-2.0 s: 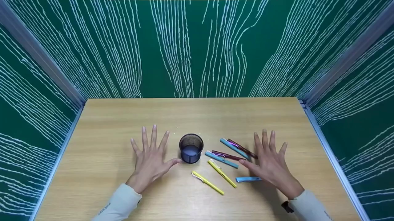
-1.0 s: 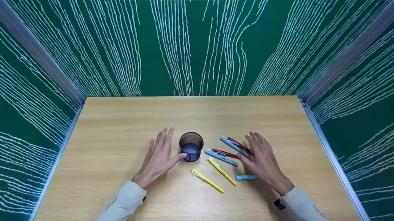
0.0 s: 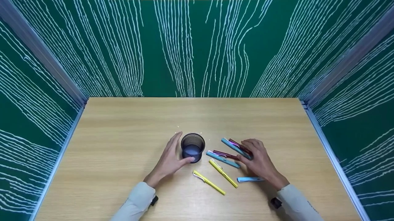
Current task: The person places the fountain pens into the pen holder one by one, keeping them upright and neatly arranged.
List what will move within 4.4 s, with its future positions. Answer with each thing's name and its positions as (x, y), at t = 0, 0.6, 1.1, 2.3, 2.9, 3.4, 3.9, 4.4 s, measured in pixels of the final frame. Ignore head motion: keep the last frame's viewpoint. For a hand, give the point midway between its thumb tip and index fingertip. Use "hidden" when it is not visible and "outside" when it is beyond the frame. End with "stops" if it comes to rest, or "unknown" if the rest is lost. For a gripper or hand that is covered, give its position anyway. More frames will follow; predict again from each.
dark red fountain pen: (243, 147) (243, 147) (243, 147) (243, 145) (241, 145) (237, 143) (231, 140) (220, 136)
right hand: (247, 148) (249, 145) (249, 144) (248, 145) (247, 143) (243, 141) (238, 137) (228, 135)

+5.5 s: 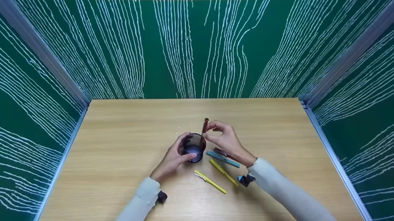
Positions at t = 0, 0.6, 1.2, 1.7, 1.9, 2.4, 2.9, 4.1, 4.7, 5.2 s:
dark red fountain pen: (204, 133) (197, 139) (193, 144) (193, 145) (192, 147) (192, 151) stops
right hand: (211, 132) (205, 137) (201, 142) (200, 145) (200, 144) (207, 143) (218, 149) (242, 156) (253, 158) (250, 160)

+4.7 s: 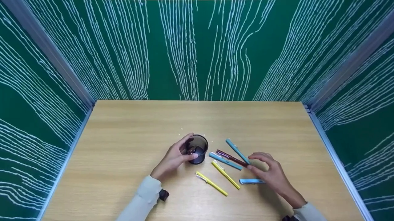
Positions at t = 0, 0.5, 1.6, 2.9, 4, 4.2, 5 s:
right hand: (255, 161) (252, 163) (256, 176) (256, 181) (256, 180) (256, 180) (258, 177)

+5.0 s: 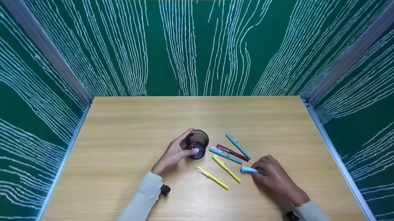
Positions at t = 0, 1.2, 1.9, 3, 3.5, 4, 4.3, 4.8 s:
light blue fountain pen: (257, 171) (237, 139) (225, 131) (210, 126) (202, 138) (201, 142) (199, 146) (199, 146)
right hand: (259, 170) (244, 134) (232, 126) (218, 122) (209, 135) (209, 139) (216, 135) (230, 137)

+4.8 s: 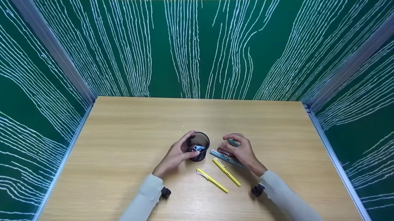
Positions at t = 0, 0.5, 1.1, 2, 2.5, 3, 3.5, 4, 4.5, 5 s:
teal fountain pen: (234, 144) (234, 144) (236, 144) (237, 143) (239, 143) (247, 147) (255, 152) (250, 155) (240, 154) (230, 149)
right hand: (231, 140) (238, 140) (241, 142) (240, 143) (241, 142) (245, 140) (244, 135) (241, 131) (235, 128) (229, 127)

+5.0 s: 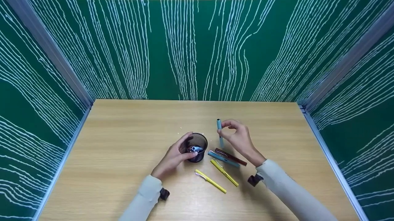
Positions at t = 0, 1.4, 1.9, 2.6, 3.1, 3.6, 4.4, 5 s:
teal fountain pen: (220, 133) (207, 131) (207, 128) (200, 138) (198, 140) (195, 141) (192, 144) (192, 144)
right hand: (226, 128) (213, 126) (214, 123) (207, 133) (204, 136) (205, 137) (217, 140) (225, 147)

